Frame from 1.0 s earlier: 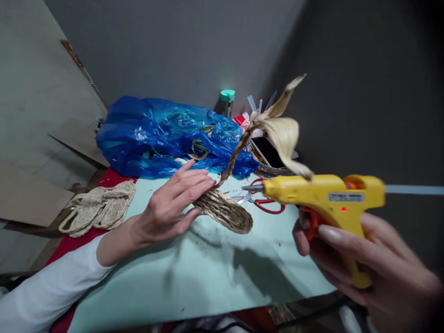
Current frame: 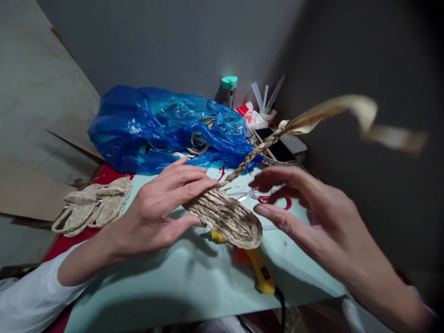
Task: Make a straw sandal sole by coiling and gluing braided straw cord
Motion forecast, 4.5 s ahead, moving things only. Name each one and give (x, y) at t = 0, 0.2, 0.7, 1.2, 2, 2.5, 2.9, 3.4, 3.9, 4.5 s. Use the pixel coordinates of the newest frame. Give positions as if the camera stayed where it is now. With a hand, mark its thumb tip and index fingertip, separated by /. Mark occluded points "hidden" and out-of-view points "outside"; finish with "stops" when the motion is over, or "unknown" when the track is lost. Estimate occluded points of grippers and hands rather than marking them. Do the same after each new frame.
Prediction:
coiled straw sandal sole: (222, 215) (224, 218) (223, 218) (223, 216) (222, 220) (213, 205) (224, 191) (256, 172) (281, 164) (279, 147)
braided straw cord end: (283, 130) (297, 150) (291, 178) (275, 178) (268, 177) (263, 186) (276, 192) (331, 200) (374, 210) (359, 206)
left hand: (201, 210)/(218, 185) (204, 213)/(221, 191) (205, 211)/(220, 189) (208, 209)/(222, 191) (208, 217)/(221, 200) (203, 212)/(214, 188) (208, 195)/(224, 171) (231, 170)/(245, 118) (251, 168)/(261, 158) (283, 139)/(305, 148)
right hand: (260, 208)/(258, 186) (240, 198)/(238, 179) (237, 194)/(239, 191) (235, 198)/(237, 195) (234, 201)/(235, 198) (223, 212)/(226, 186) (222, 207)/(232, 174) (257, 186)/(283, 158) (276, 180)/(327, 151) (269, 185)/(324, 143)

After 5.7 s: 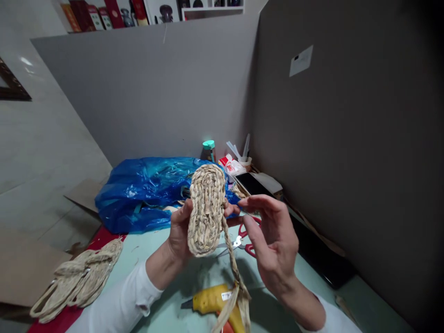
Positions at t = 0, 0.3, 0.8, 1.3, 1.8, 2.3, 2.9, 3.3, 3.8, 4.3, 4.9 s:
coiled straw sandal sole: (207, 209) (220, 225) (233, 246) (247, 224) (216, 197) (213, 198) (212, 213) (195, 240) (175, 249) (149, 238) (147, 244)
braided straw cord end: (238, 285) (238, 308) (252, 320) (271, 328) (242, 255) (249, 270) (249, 280) (238, 282) (224, 285) (203, 257) (201, 285)
left hand: (193, 196)/(224, 201) (207, 209)/(240, 220) (219, 226)/(257, 251) (226, 213)/(238, 217) (227, 206)/(224, 197) (225, 205)/(221, 199) (222, 222)/(219, 219) (205, 249)/(205, 242) (184, 254)/(185, 248) (157, 241)/(160, 233) (154, 249)/(158, 244)
right hand: (248, 218)/(252, 200) (254, 205)/(235, 188) (257, 228)/(225, 196) (270, 206)/(237, 193) (238, 204)/(230, 203) (234, 218)/(227, 211) (227, 226)/(222, 232) (213, 250)/(209, 256) (210, 249)/(205, 238) (249, 244)/(245, 239) (257, 242)/(246, 235)

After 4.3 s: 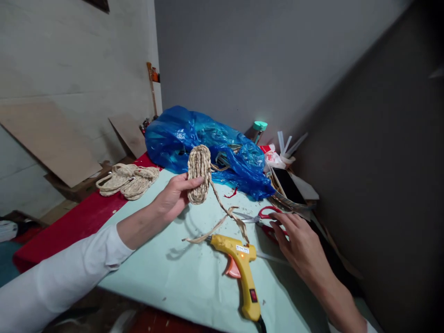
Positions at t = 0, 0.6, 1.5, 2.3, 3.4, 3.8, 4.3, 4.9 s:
coiled straw sandal sole: (199, 174) (201, 176) (210, 190) (214, 207) (214, 191) (223, 203) (220, 204) (223, 206)
red-handled scissors: (260, 219) (260, 221) (234, 208) (237, 215) (273, 218) (283, 221) stops
braided straw cord end: (230, 213) (224, 229) (230, 255) (257, 239) (246, 239) stops
left hand: (207, 179)/(207, 175) (209, 182)/(207, 181) (216, 194)/(218, 197) (223, 210)/(225, 210) (221, 197)/(221, 195) (229, 213)/(230, 208) (227, 217)/(227, 211) (231, 215)/(235, 211)
right hand: (274, 223)/(269, 218) (276, 227)/(267, 216) (242, 223)/(239, 198) (244, 219)/(237, 208) (267, 209)/(263, 210) (236, 215)/(237, 227) (232, 218)/(236, 230) (238, 216)/(248, 234)

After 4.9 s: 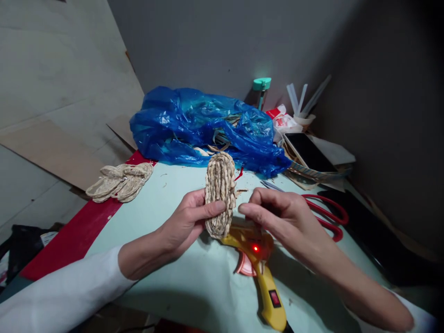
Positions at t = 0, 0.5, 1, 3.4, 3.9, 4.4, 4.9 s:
coiled straw sandal sole: (220, 194) (225, 199) (226, 196) (199, 178) (203, 183) (204, 187) (210, 193)
red-handled scissors: (307, 204) (307, 204) (307, 204) (307, 204) (299, 203) (284, 199) (245, 204)
left hand: (231, 205)/(236, 198) (234, 212)/(238, 206) (236, 214)/(236, 208) (198, 175)/(194, 165) (201, 181)/(197, 169) (202, 183)/(201, 162) (212, 196)/(212, 180)
right hand: (239, 205)/(257, 226) (237, 214)/(242, 228) (237, 214)/(244, 229) (267, 272)/(270, 286) unknown

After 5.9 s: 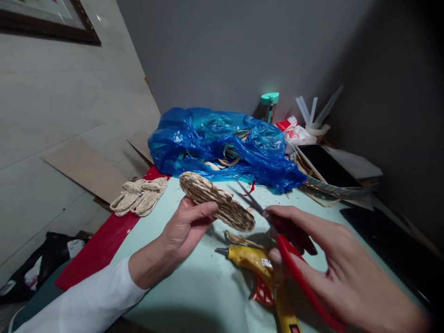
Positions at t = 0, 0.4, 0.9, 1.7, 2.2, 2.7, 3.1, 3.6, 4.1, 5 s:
coiled straw sandal sole: (217, 201) (227, 251) (243, 220) (212, 210) (215, 212) (215, 214) (214, 215) (216, 217) (216, 218) (219, 220)
red-handled scissors: (271, 223) (278, 208) (291, 198) (242, 224) (243, 225) (241, 225) (241, 229) (242, 228) (243, 232) (245, 233)
left hand: (222, 204)/(218, 186) (228, 247)/(227, 237) (226, 205)/(233, 189) (225, 215)/(223, 201) (226, 217)/(226, 205) (230, 215)/(229, 205) (229, 216)/(227, 208) (230, 221)/(227, 208) (232, 224)/(229, 212) (238, 228)/(235, 214)
right hand: (276, 239)/(267, 218) (255, 219)/(253, 210) (258, 217)/(265, 193) (236, 250)/(241, 223) (234, 252)/(244, 240) (228, 251)/(240, 243) (237, 246)/(246, 250) (235, 250)/(249, 246) (240, 248)/(248, 249) (239, 251)/(250, 250)

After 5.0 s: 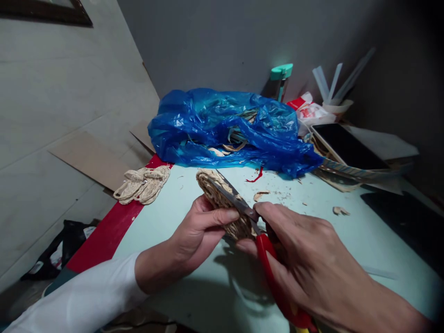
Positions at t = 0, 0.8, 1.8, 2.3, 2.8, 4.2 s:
coiled straw sandal sole: (225, 205) (215, 198) (207, 211) (237, 197) (243, 184) (231, 206)
red-handled scissors: (254, 219) (309, 185) (365, 216) stops
left hand: (247, 213)/(242, 199) (218, 195)/(220, 189) (223, 189)/(216, 219) (235, 203)/(229, 227) (215, 183)/(228, 191) (230, 185)/(241, 191)
right hand: (248, 238)/(260, 238) (303, 198)/(310, 193) (277, 201)/(264, 166) (256, 188)/(255, 186) (265, 186)/(265, 188) (249, 205)/(261, 230)

